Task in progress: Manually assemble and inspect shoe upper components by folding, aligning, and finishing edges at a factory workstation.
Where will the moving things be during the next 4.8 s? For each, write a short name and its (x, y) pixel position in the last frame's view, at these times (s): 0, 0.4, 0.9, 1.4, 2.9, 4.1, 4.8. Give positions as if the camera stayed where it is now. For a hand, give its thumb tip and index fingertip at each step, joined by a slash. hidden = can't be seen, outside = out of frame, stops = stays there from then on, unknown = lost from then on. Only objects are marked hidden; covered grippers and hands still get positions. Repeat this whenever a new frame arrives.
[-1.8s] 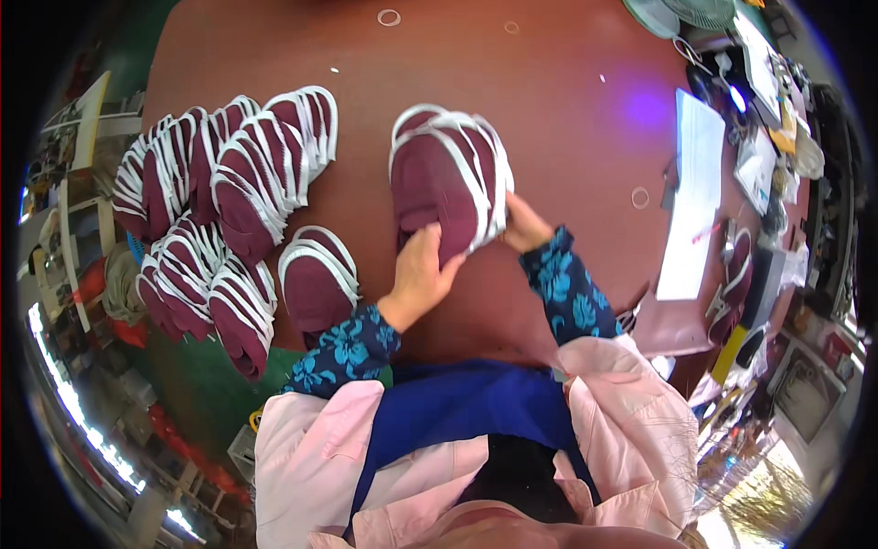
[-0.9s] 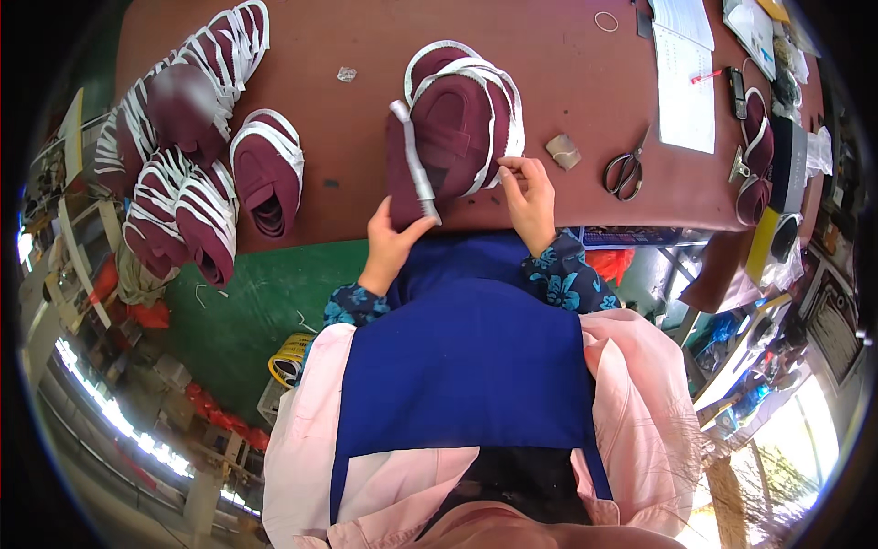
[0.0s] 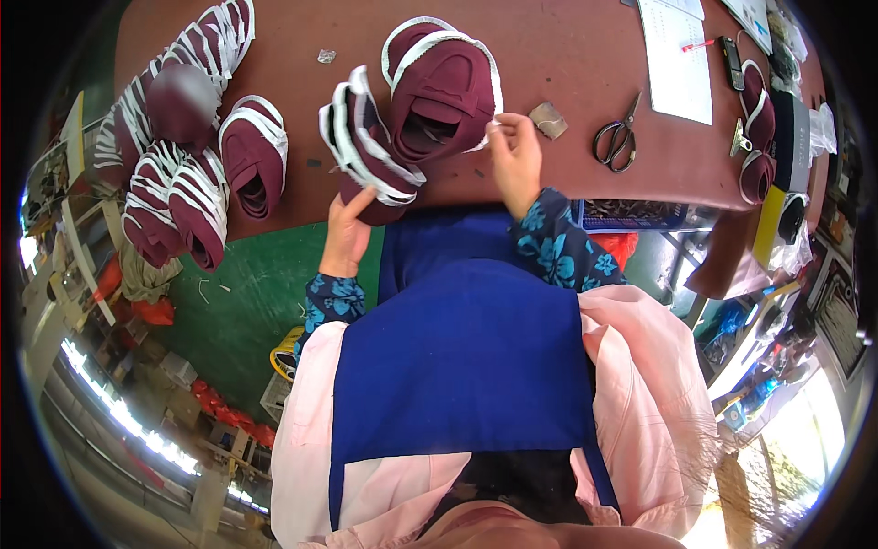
stack of maroon shoe uppers: (370, 148) (393, 134) (354, 159) (363, 155) (417, 67) outside outside
single maroon shoe upper: hidden hidden hidden hidden (438, 30) outside outside
left hand: (373, 188)/(372, 166) (416, 190)/(399, 166) (356, 195)/(353, 171) (355, 181)/(355, 163) (345, 88)/(385, 70) outside outside
right hand: (492, 126)/(498, 120) (456, 144)/(461, 145) (501, 110)/(503, 111) (499, 116)/(488, 119) (395, 139)/(409, 81) outside (529, 1)/outside

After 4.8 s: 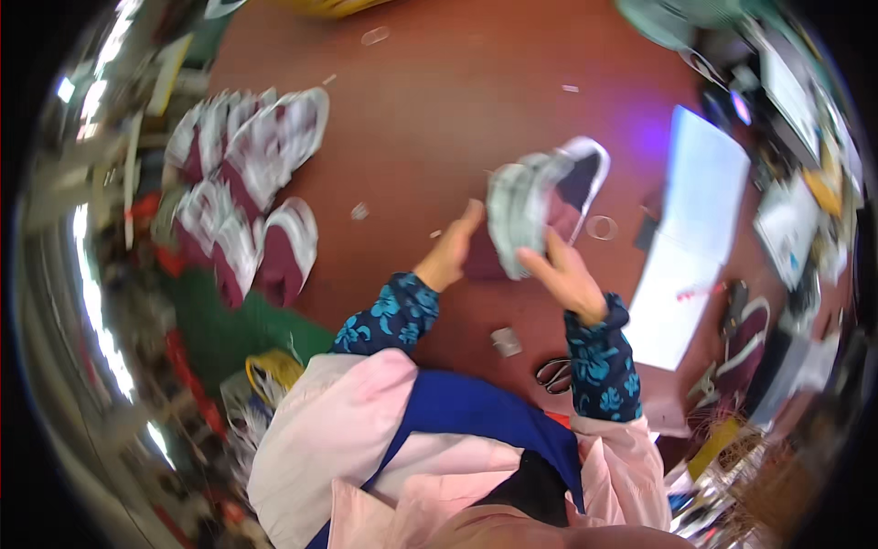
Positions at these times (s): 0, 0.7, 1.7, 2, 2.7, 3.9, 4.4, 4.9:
stack of maroon shoe uppers: (535, 213) (393, 290) (392, 305) (366, 303) (348, 297) stops
small stack of maroon shoe uppers: (285, 250) (291, 250) (318, 290) hidden hidden hidden hidden hidden
tall stack of maroon shoe uppers: (279, 144) (279, 144) (279, 144) (275, 152) (281, 151) (354, 185) (396, 192) (417, 171)
stack of maroon shoe uppers: hidden (241, 136) (241, 136) (241, 136) (241, 136) (264, 123) (329, 181) (357, 149)
left hand: (485, 206)/(511, 220) (307, 287)/(299, 274) (332, 262)/(334, 255) (281, 204)/(267, 191) (267, 206)/(278, 167) (266, 170)/(262, 150) (319, 178)/(340, 181) (319, 191)/(318, 180)
right hand: (526, 255)/(526, 234) (337, 303)/(369, 278) (340, 304)/(358, 292) (332, 334)/(349, 341) (293, 153)/(306, 135) (327, 193)/(338, 186) (331, 188)/(355, 170) (420, 149)/(450, 149)

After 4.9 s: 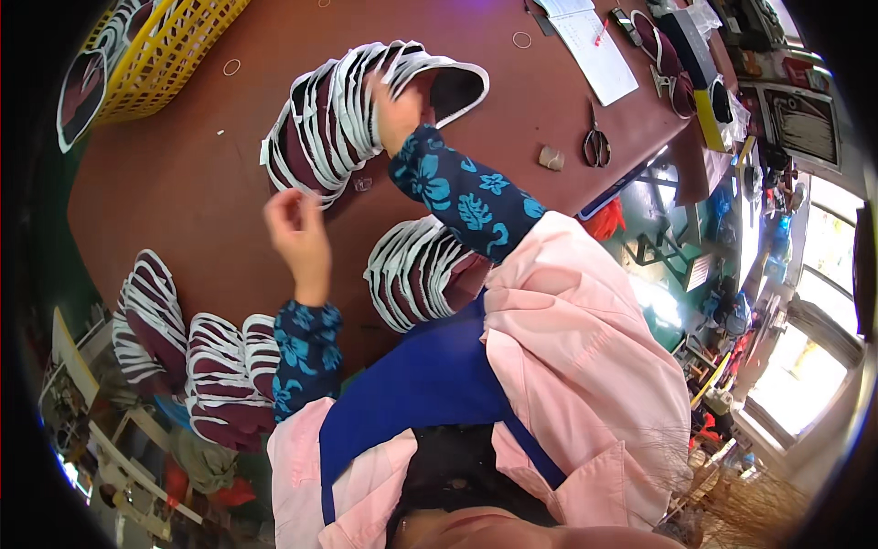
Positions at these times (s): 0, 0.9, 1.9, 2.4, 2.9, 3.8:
stack of maroon shoe uppers: (425, 272) (425, 272) (425, 272) (435, 260) (461, 219) (418, 272)
tall stack of maroon shoe uppers: (373, 113) (356, 117) stops
stack of maroon shoe uppers: (261, 354) (261, 354) (261, 354) (261, 354) (261, 354) (352, 355)
left hand: (316, 195)/(303, 192) (570, 243)/(567, 230) (539, 360)/(536, 351) (380, 293)/(366, 281) (386, 318)/(354, 305) (318, 397)/(319, 399)
right hand: (370, 81)/(382, 76) (480, 8)/(496, 0) (514, 33)/(501, 37) (428, 301)/(423, 275) (447, 233)/(446, 234) (334, 393)/(330, 367)

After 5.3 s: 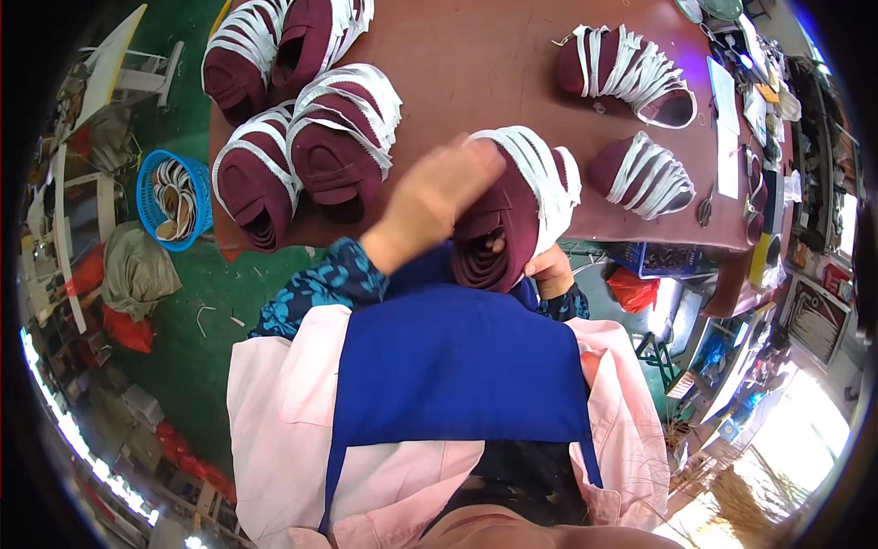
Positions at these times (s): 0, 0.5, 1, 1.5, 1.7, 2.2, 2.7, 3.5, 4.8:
stack of maroon shoe uppers: hidden hidden (511, 199) (510, 199) (508, 197) (505, 206) (518, 197) (558, 165) (543, 132)
stack of maroon shoe uppers: (343, 137) (343, 137) (343, 137) (343, 137) (343, 137) (343, 137) (342, 137) (458, 165) (456, 122)
stack of maroon shoe uppers: (258, 176) (258, 176) (258, 176) (258, 176) (258, 176) (258, 176) (258, 176) (258, 176) (271, 161)
left hand: (458, 191)/(495, 159) (446, 156)/(447, 130) (476, 164)/(469, 149) (475, 154)/(477, 137) (465, 153)/(467, 140) (464, 177)/(466, 159) (377, 192)/(367, 175) (433, 222)/(453, 165) (297, 220)/(287, 215)

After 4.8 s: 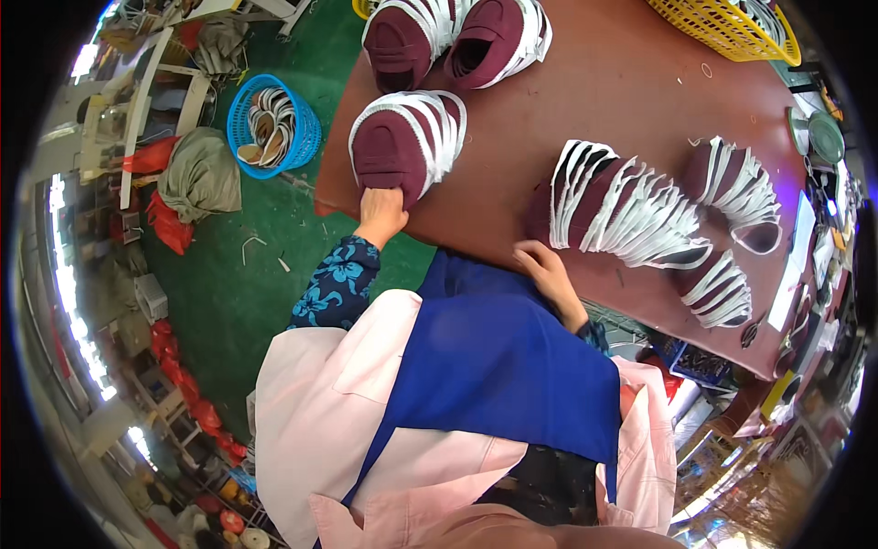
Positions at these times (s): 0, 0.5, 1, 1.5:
stack of maroon shoe uppers: (652, 220) (652, 220) (651, 216) (580, 194)
stack of maroon shoe uppers: (579, 199) (579, 199) (576, 173) (500, 162)
stack of maroon shoe uppers: (405, 144) (556, 244) (745, 394) (751, 321)
left hand: (404, 208)/(396, 199) (500, 240)/(503, 213) (682, 303)/(684, 297) (592, 247)/(616, 230)
right hand: (519, 255)/(516, 250) (534, 263)/(523, 205) (724, 369)/(725, 367) (727, 293)/(728, 285)

